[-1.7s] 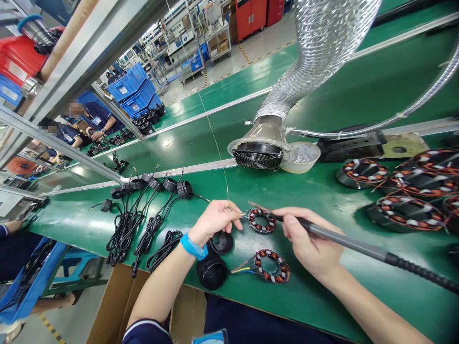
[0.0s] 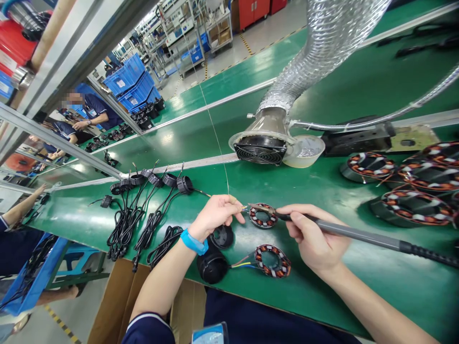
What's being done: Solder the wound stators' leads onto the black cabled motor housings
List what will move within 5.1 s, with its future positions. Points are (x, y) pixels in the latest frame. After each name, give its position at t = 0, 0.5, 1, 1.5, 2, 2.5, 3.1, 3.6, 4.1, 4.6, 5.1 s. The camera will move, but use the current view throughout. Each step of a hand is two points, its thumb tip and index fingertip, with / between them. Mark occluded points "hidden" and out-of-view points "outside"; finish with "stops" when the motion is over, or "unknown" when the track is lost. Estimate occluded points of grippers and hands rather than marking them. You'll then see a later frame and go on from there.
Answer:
grey soldering iron: (327, 226) (328, 228) (305, 225) (273, 224) (277, 225) (330, 250) (324, 250) (331, 250) (302, 238) (278, 227) (284, 236)
thin solder wire: (224, 167) (225, 167) (225, 167) (228, 167) (234, 168) (233, 169) (234, 170) (234, 170) (235, 171) (234, 170) (238, 171)
left hand: (243, 209)/(243, 210) (242, 209)/(243, 210) (243, 209)/(243, 210) (246, 213)/(244, 217) (246, 210)/(243, 215) (243, 213)/(243, 219) (246, 213)/(245, 220) (247, 214)/(245, 221) (247, 214)/(246, 221) (252, 212)/(246, 220) (254, 222)/(246, 221)
right hand: (290, 210)/(278, 212) (291, 211)/(279, 211) (273, 209)/(263, 204) (251, 207)/(240, 198) (254, 210)/(245, 199) (292, 228)/(280, 228) (287, 228)/(276, 229) (293, 229)/(281, 228) unknown

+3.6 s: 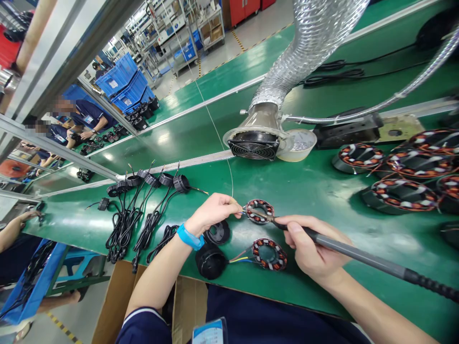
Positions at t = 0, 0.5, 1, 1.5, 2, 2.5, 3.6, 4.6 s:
grey soldering iron: (324, 241) (296, 230) (273, 221) (279, 230) (284, 233) (284, 225) (323, 252) (333, 247)
left hand: (242, 209)/(241, 216) (243, 210)/(242, 216) (248, 207)/(242, 215) (250, 217)/(243, 217) (247, 211)/(241, 216) stops

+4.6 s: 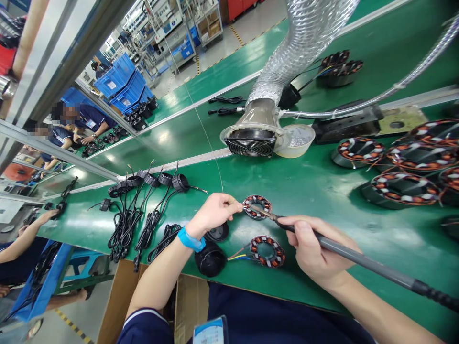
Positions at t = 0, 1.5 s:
grey soldering iron: (328, 244) (280, 220)
left hand: (244, 207)/(239, 213) (256, 215)/(242, 217)
right hand: (295, 220)/(279, 222) (254, 214)/(249, 194)

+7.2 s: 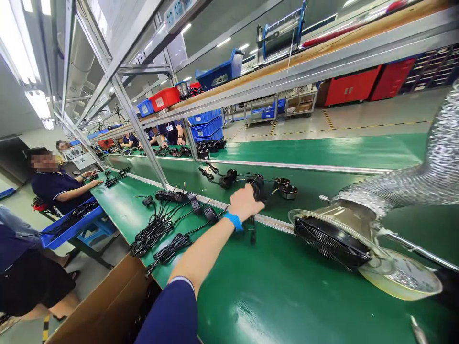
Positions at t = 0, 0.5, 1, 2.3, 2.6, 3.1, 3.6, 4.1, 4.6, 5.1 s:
grey soldering iron: hidden hidden outside outside (339, 341) (321, 309) (328, 310) (329, 314) (335, 313) (336, 314)
copper-wound stator ring: hidden hidden hidden (334, 321) (316, 306) (293, 283) (296, 282) stops
black cabled motor housing: (195, 204) (195, 204) (195, 204) (240, 284) (239, 291) stops
thin solder wire: hidden hidden hidden (260, 223) (275, 224) (284, 221) (280, 219) (280, 219) (269, 220) (269, 222)
left hand: (259, 203)/(251, 193) (217, 179)/(215, 177) (210, 233)/(205, 227) (271, 273)/(268, 283) (282, 275)/(279, 279) (281, 265)/(273, 267) (283, 265)/(273, 267) (283, 275)/(272, 274) (277, 283)/(275, 282) (280, 292)/(278, 287)

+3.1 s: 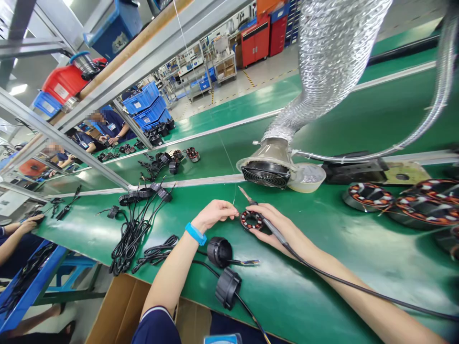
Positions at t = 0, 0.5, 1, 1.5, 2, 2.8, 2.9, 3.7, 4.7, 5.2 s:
grey soldering iron: (273, 228) (276, 227) (278, 229) (280, 226) (281, 227) (278, 226) (278, 227) (288, 230) (266, 224) (268, 227)
black cabled motor housing: (219, 251) (219, 251) (219, 251) (219, 251) (219, 251) (219, 251) (219, 251) hidden (223, 231) (223, 232)
thin solder wire: (234, 176) (230, 175) (230, 176) (224, 181) (225, 182) (233, 183) (233, 183) (235, 189) (234, 179) (230, 179)
left hand: (241, 212)/(237, 216) (242, 211)/(237, 216) (244, 219)/(238, 223) (243, 226)/(243, 226) (247, 232)/(246, 229) (246, 224)/(246, 229) (246, 222)/(246, 227) (242, 234)/(241, 237) (239, 217)/(238, 216) (240, 216)/(237, 217)
right hand: (251, 224)/(246, 209) (251, 224)/(253, 206) (251, 224)/(254, 207) (252, 219)/(258, 205) (253, 218)/(259, 206) (252, 220)/(256, 206) (252, 220)/(255, 207) (256, 224)/(263, 207) (243, 214)/(245, 204) (243, 214)/(246, 205)

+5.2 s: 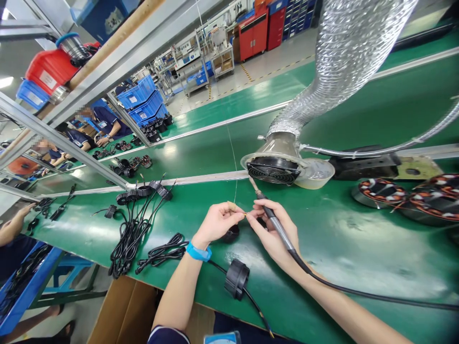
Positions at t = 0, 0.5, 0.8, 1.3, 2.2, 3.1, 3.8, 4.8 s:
grey soldering iron: (278, 226) (269, 227) (273, 226) (308, 224) (317, 231) (324, 232) (283, 226) (274, 230)
thin solder wire: (236, 177) (238, 176) (249, 177) (227, 178) (228, 179) (229, 178) (230, 178) (236, 177)
right hand: (250, 214)/(254, 204) (251, 212)/(248, 203) (256, 212)/(253, 202) (278, 206)/(271, 203) (281, 214)/(270, 220) (285, 216)/(275, 220) (262, 211)/(261, 200) (257, 218)/(253, 204)

